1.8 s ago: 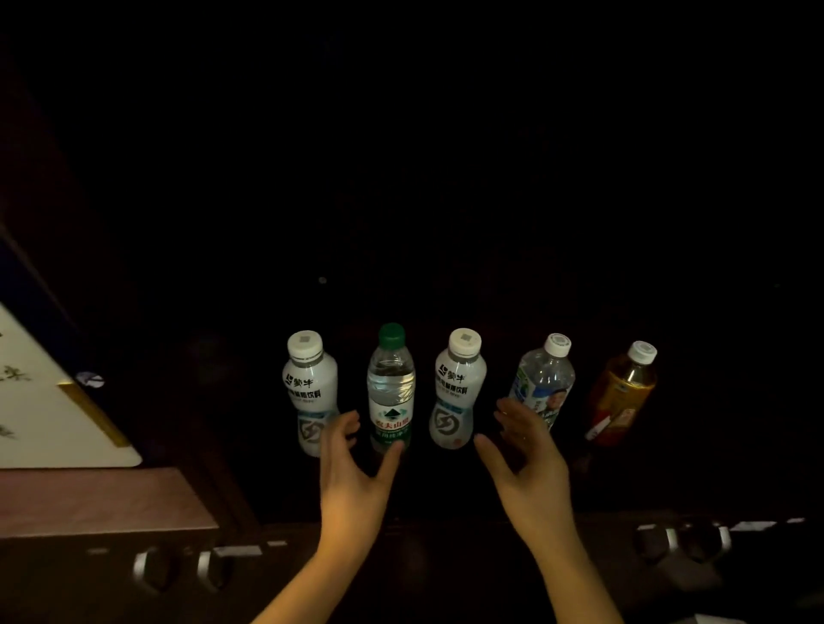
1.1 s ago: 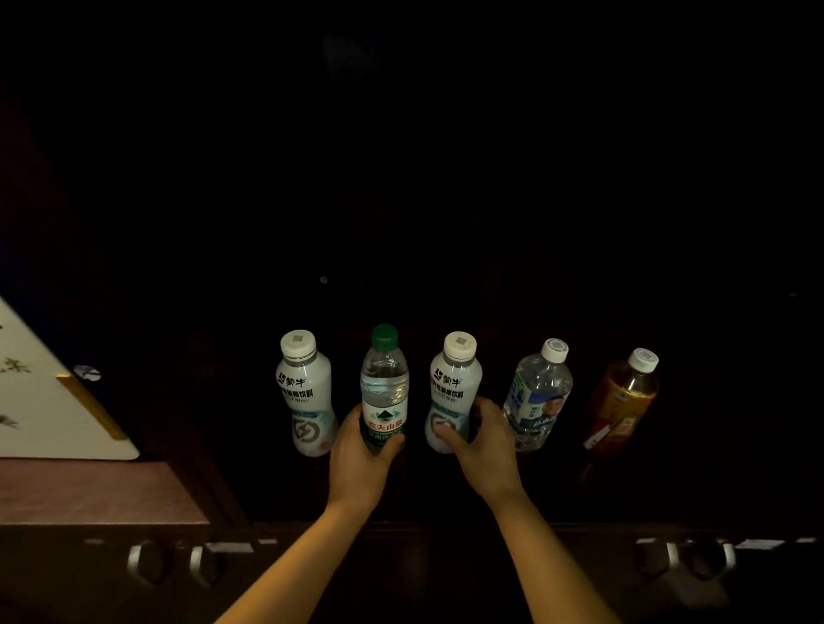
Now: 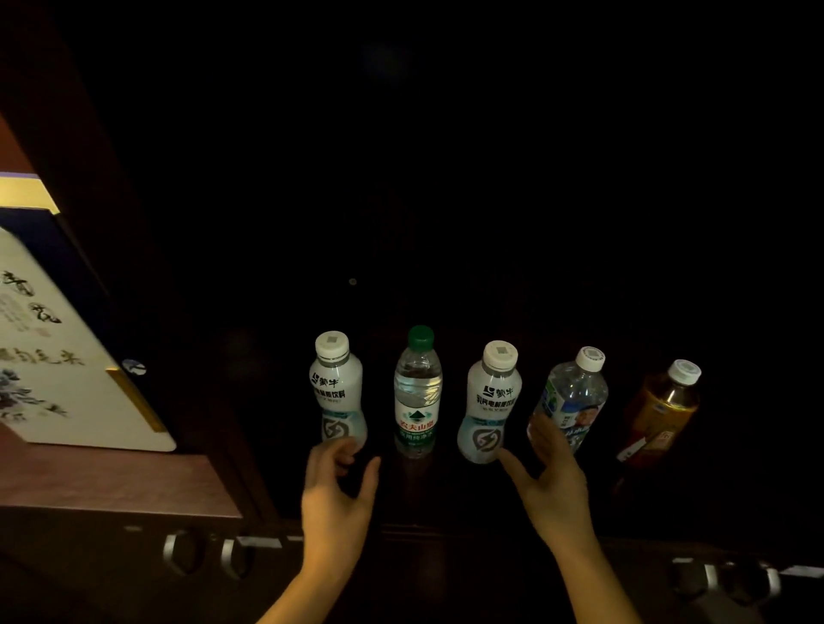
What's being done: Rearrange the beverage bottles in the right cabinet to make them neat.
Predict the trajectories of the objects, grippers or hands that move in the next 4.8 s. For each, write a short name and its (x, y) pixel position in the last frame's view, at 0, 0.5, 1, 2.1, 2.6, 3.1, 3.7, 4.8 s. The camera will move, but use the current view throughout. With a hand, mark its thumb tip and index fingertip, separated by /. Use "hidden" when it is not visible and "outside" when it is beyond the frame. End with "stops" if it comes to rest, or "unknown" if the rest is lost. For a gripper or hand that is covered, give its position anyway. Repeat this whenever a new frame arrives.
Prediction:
white drink bottle with teal label: (337, 391) (337, 396) (339, 391) (341, 391) (364, 393) stops
white drink bottle with teal label: (491, 401) (491, 401) (491, 401) (491, 401) (491, 401) (491, 401) (485, 399) (465, 400)
left hand: (376, 468)/(356, 443) (357, 437)/(309, 402) (351, 433)/(330, 402) (354, 420)/(326, 390) (375, 421)/(356, 389) stops
right hand: (498, 455)/(533, 412) (366, 469)/(378, 431) (341, 440)/(352, 395) (405, 434)/(431, 386) (409, 425)/(428, 384) (458, 445)/(470, 425) (469, 433)/(491, 396) (562, 455)/(607, 436)

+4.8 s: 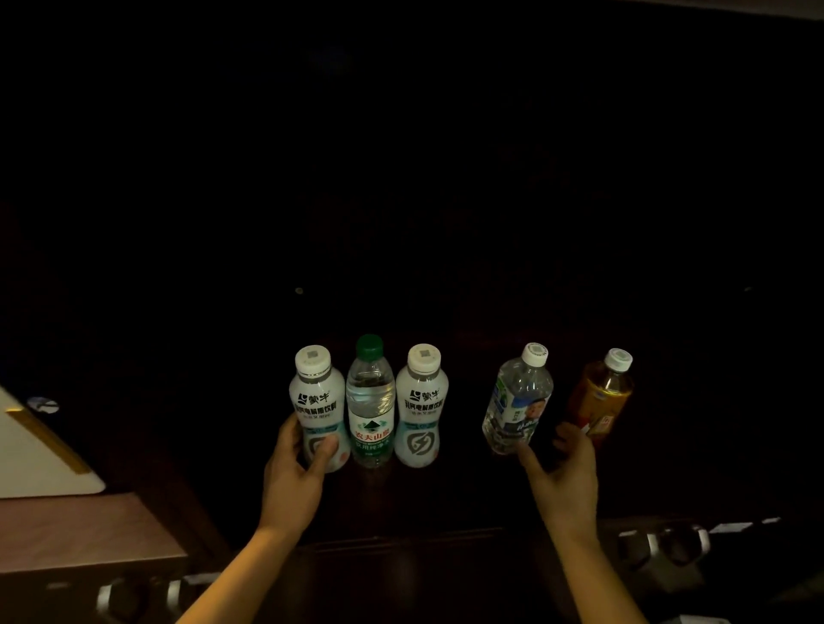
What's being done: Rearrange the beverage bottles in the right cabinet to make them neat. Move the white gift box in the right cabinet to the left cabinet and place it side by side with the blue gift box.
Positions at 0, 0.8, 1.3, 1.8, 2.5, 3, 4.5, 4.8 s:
white drink bottle with teal label: (318, 407) (318, 407) (318, 408) (316, 407) (317, 407) (318, 407) (293, 415) (293, 415)
clear bottle with white cap and blue label: (518, 400) (480, 405) (471, 405) stops
amber tea bottle: (599, 400) (599, 400) (599, 400) (600, 401) (565, 406) (517, 412) (432, 455) (432, 455)
left hand: (333, 440)/(311, 408) (333, 440)/(310, 408) (334, 441)/(310, 409) (332, 441)/(305, 411) (332, 441)/(310, 412) (335, 442)/(311, 411) (91, 502)/(79, 394) outside
right hand: (515, 449)/(555, 426) (458, 442)/(485, 402) (501, 442)/(524, 412) (581, 427)/(624, 392) (544, 434)/(569, 403) (495, 441)/(523, 403) (271, 509)/(346, 397) outside

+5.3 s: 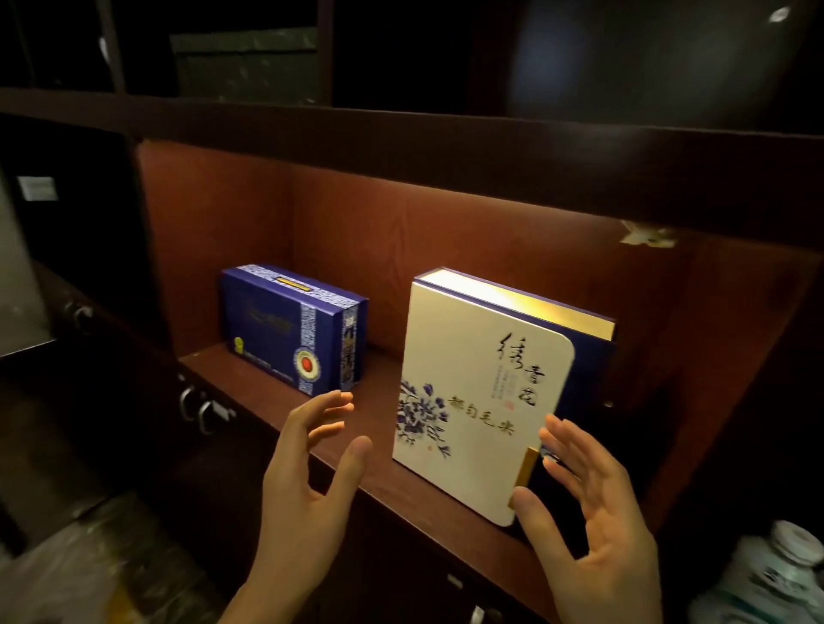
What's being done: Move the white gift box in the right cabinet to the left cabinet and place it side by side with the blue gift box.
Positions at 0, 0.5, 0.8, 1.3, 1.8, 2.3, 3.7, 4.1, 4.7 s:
blue gift box: (291, 329) (291, 329) (291, 329) (291, 329) (287, 324) (286, 327) (334, 357) stops
white gift box with blue flowers: (489, 392) (489, 392) (489, 392) (489, 392) (489, 392) (489, 392) (489, 392) (489, 392) (476, 371)
left hand: (364, 439)/(347, 394) (247, 394)/(240, 368) (225, 360)/(212, 341) (224, 322)/(205, 313) (241, 301)/(228, 295) (240, 301)/(238, 298) (270, 320)/(275, 319) (274, 324)/(276, 322) (278, 329)/(277, 323)
right hand: (512, 511)/(556, 425) (356, 420)/(385, 369) (320, 377)/(348, 342) (300, 339)/(345, 318) (312, 333)/(345, 322) (325, 341)/(350, 331) (397, 396)/(393, 401) (516, 443)/(588, 481) (513, 426)/(538, 421)

